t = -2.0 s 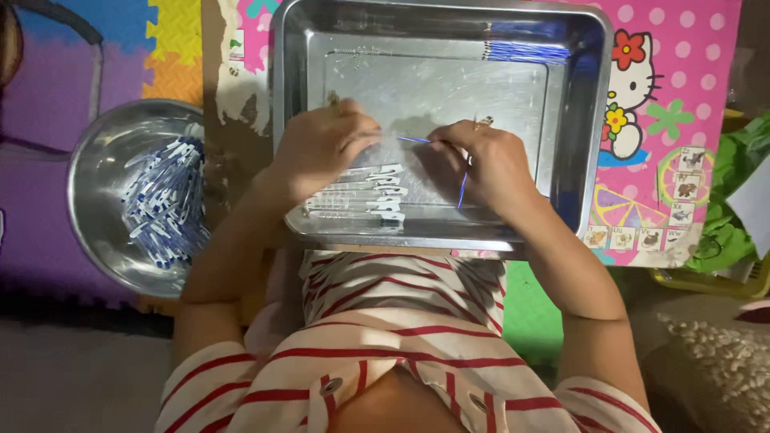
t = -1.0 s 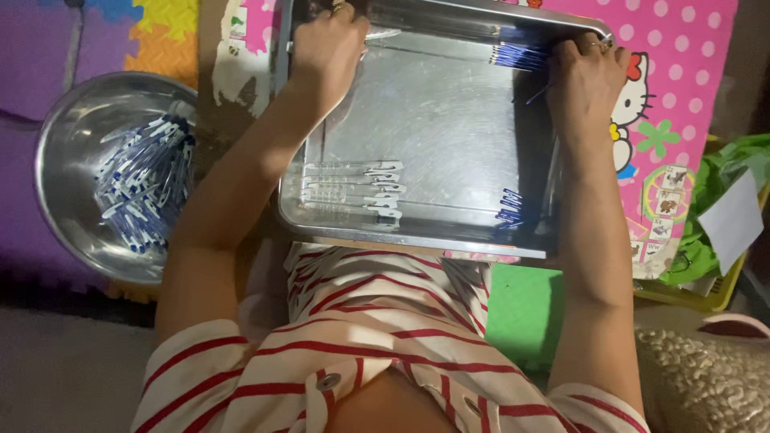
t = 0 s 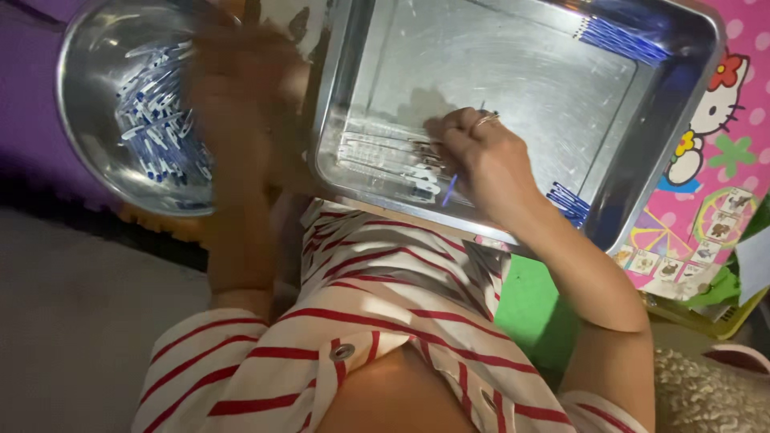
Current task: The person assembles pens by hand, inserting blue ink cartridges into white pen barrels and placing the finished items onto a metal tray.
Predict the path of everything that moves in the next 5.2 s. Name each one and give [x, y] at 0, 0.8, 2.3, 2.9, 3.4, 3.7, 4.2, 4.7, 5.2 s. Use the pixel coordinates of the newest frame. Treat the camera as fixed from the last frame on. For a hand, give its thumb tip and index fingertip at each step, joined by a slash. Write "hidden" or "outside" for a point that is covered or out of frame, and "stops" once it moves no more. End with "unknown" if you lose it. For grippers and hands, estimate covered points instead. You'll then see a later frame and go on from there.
blue ink refill: [455, 178] [441, 161] [569, 149] [617, 200] [522, 265] [509, 271] [490, 305] [469, 308] [482, 301]
clear pen barrel with white clip: hidden hidden [286, 97] [433, 187] [442, 197] [439, 199] [424, 199] [421, 194] [420, 188]
blue pen plunger: hidden hidden hidden [459, 140] [467, 154] [456, 162] [427, 170] [423, 164] [423, 156]
left hand: [253, 50]/[236, 21] [226, 123]/[222, 130] [227, 120]/[260, 126] [420, 175]/[476, 145] [431, 193]/[476, 155] [422, 200]/[467, 158] [412, 210]/[446, 164] [404, 199]/[432, 155] [403, 198]/[437, 152]
right hand: [436, 143]/[431, 129] [405, 149]/[414, 124] [517, 121]/[527, 111] [552, 198]/[570, 191] [460, 226]/[483, 238] [449, 228]/[464, 236] [433, 244]/[442, 240] [431, 237]/[431, 236] [430, 240]/[433, 237]

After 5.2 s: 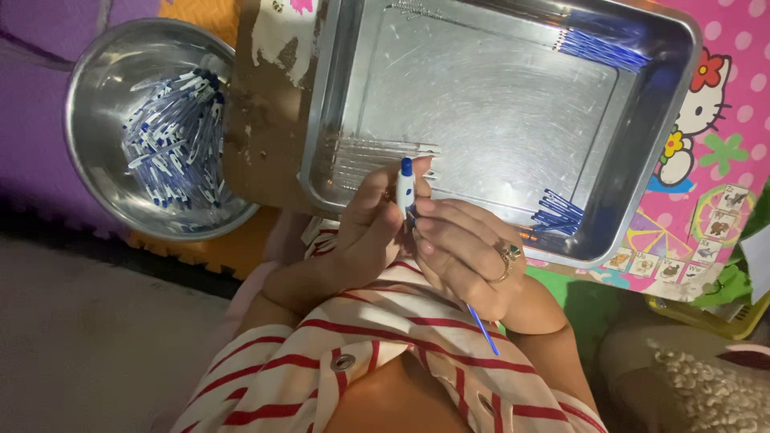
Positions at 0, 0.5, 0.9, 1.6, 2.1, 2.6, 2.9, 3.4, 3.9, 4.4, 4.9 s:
blue ink refill: [468, 306] [456, 300] [552, 208] [575, 202] [560, 237] [576, 263] [578, 262] [581, 259] [503, 173] [509, 174] [513, 179]
clear pen barrel with white clip: [405, 197] [408, 189] [443, 209] [448, 214] [423, 224] [395, 232] [389, 209] [398, 211] [391, 156] [312, 124] [336, 100]
blue pen plunger: [407, 166] [408, 160] [474, 177] [502, 178] [489, 190] [566, 209] hidden hidden hidden hidden hidden
blue ink refill: hidden hidden hidden hidden [424, 229] [413, 232] [405, 210] [409, 213] [417, 159] [439, 150] [439, 141]
left hand: [390, 207]/[420, 162] [392, 201]/[416, 158] [430, 211]/[453, 184] [444, 203]/[462, 192] [433, 200]/[456, 193] [441, 240]/[457, 205] [439, 219]/[451, 198] [450, 229]/[468, 213] [407, 161]/[417, 145] [308, 124]/[333, 93] [387, 141]/[382, 116]
right hand: [415, 247]/[417, 244] [413, 235]/[414, 231] [527, 201]/[518, 160] [510, 164]/[516, 160] [508, 192]/[509, 181] [583, 232]/[584, 224] [564, 235]/[574, 203] [509, 224]/[519, 187] [451, 171]/[445, 155] [460, 154]/[461, 144] [469, 146]/[469, 143]

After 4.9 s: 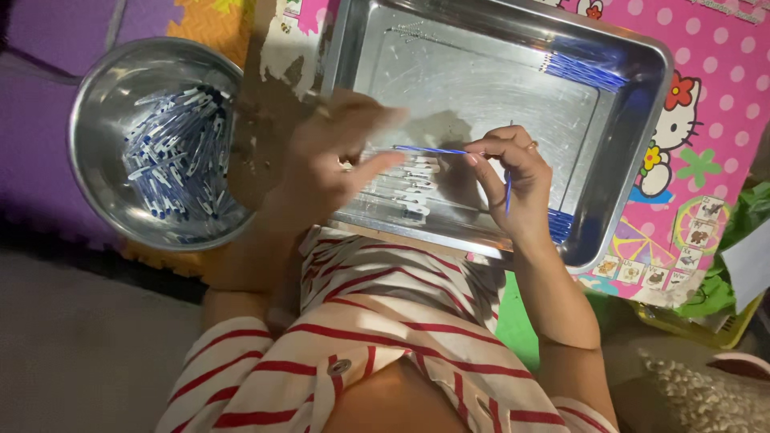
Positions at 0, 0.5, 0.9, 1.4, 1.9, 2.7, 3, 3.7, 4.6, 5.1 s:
blue ink refill: [508, 185] [560, 170] [575, 142] [592, 107] [447, 187] [477, 179] [479, 162] [544, 140] [489, 263] [502, 266]
clear pen barrel with white clip: [343, 111] [397, 48] [426, 15] [435, 2] [384, 156] hidden hidden hidden hidden hidden
blue ink refill: [438, 150] [534, 88] [594, 49] hidden hidden hidden hidden hidden hidden hidden
blue pen plunger: hidden hidden hidden hidden hidden hidden hidden [436, 147] [444, 171] [434, 165]
left hand: [391, 147]/[388, 124] [408, 84]/[399, 96] [372, 20]/[396, 27] [440, 21]/[453, 22] [200, 72]/[190, 53] [235, 166]/[227, 168] [186, 152]/[176, 144] [403, 208]/[429, 155] [413, 227]/[428, 180] [407, 225]/[424, 176]
right hand: [466, 155]/[466, 152] [556, 134]/[549, 130] [629, 80]/[629, 66] [598, 67]/[589, 61] [423, 175]/[418, 165] [444, 145]/[427, 138] [453, 141]/[456, 132] [490, 147]/[506, 141] [431, 233]/[456, 241] [438, 227]/[441, 227]

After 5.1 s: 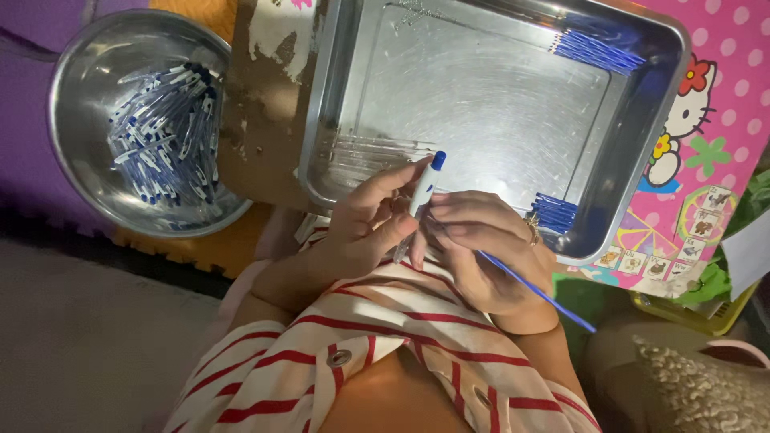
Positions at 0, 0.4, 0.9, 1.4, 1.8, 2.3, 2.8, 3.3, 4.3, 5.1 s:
blue ink refill: [511, 274] [493, 279] [483, 274] [481, 284] [471, 291] [536, 206] [617, 229] [551, 240] [522, 242] [531, 186]
clear pen barrel with white clip: [419, 202] [420, 204] [419, 202] [419, 202] [416, 181] [447, 204] [453, 213] [444, 196] [448, 197] [458, 113]
blue pen plunger: [438, 160] [436, 166] [432, 174] [429, 182] [431, 150] [488, 181] [548, 180] [504, 188] hidden hidden
left hand: [409, 223]/[427, 171] [413, 224]/[426, 170] [407, 223]/[417, 169] [408, 219]/[413, 178] [402, 203]/[413, 158] [431, 212]/[449, 192] [435, 220]/[456, 207] [426, 206]/[449, 184] [427, 209]/[437, 186] [450, 98]/[465, 77]
right hand: [443, 230]/[447, 231] [434, 227]/[436, 239] [431, 228]/[437, 242] [429, 227]/[433, 234] [425, 230]/[429, 226] [481, 185]/[489, 176] [596, 157]/[565, 152] [523, 199]/[521, 190] [463, 208]/[477, 177] [488, 164]/[488, 145]

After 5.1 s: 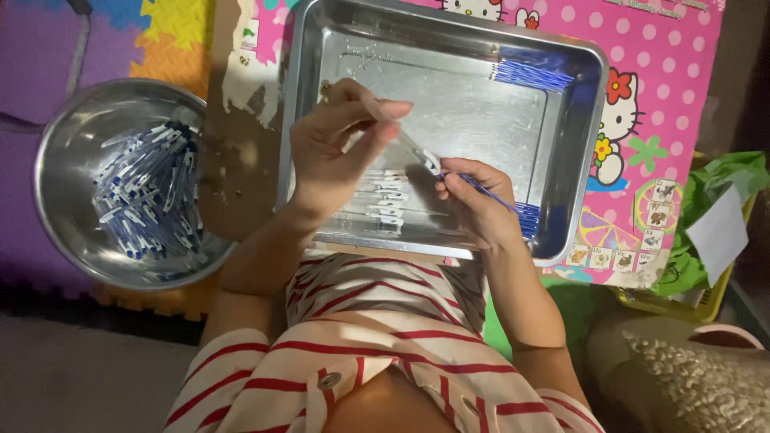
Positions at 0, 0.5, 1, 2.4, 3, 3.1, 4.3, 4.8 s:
blue ink refill: [491, 195] [495, 192] [503, 191] [528, 188] [529, 192] [532, 193] hidden hidden
clear pen barrel with white clip: [402, 136] [352, 100] [346, 103] [284, 148] [280, 141] [287, 155] hidden hidden
blue ink refill: [433, 167] [437, 155] [453, 141] [510, 130] [508, 136] [511, 137] hidden hidden
left hand: [394, 125]/[403, 106] [309, 67]/[328, 64] [321, 35]/[343, 35] [361, 165]/[356, 156] [362, 171]/[352, 165] [361, 199]/[350, 181] [320, 168]/[347, 157] unknown
right hand: [449, 180]/[447, 164] [452, 172]/[454, 159] [468, 166]/[470, 152] [502, 154]/[510, 144] [502, 156]/[509, 153] [506, 157]/[512, 148] [555, 188]/[546, 209] unknown

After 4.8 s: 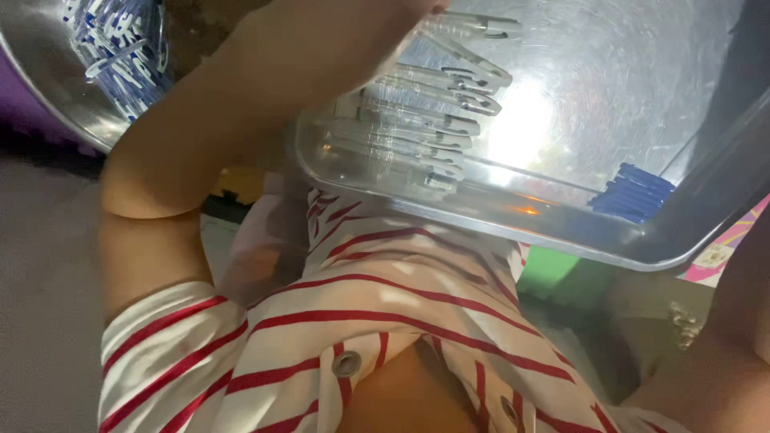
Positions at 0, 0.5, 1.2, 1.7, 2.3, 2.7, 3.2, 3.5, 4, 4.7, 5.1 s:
blue ink refill: hidden hidden [566, 152] outside outside outside outside outside outside [623, 220] [741, 234]
clear pen barrel with white clip: hidden hidden [481, 83] outside outside outside outside outside outside [596, 74] [754, 51]
bunch of clear pen barrels: [415, 111] [415, 111] [415, 111] [415, 111] [419, 116] [431, 98] [433, 137] [436, 144] [475, 42] [491, 68] [493, 91]

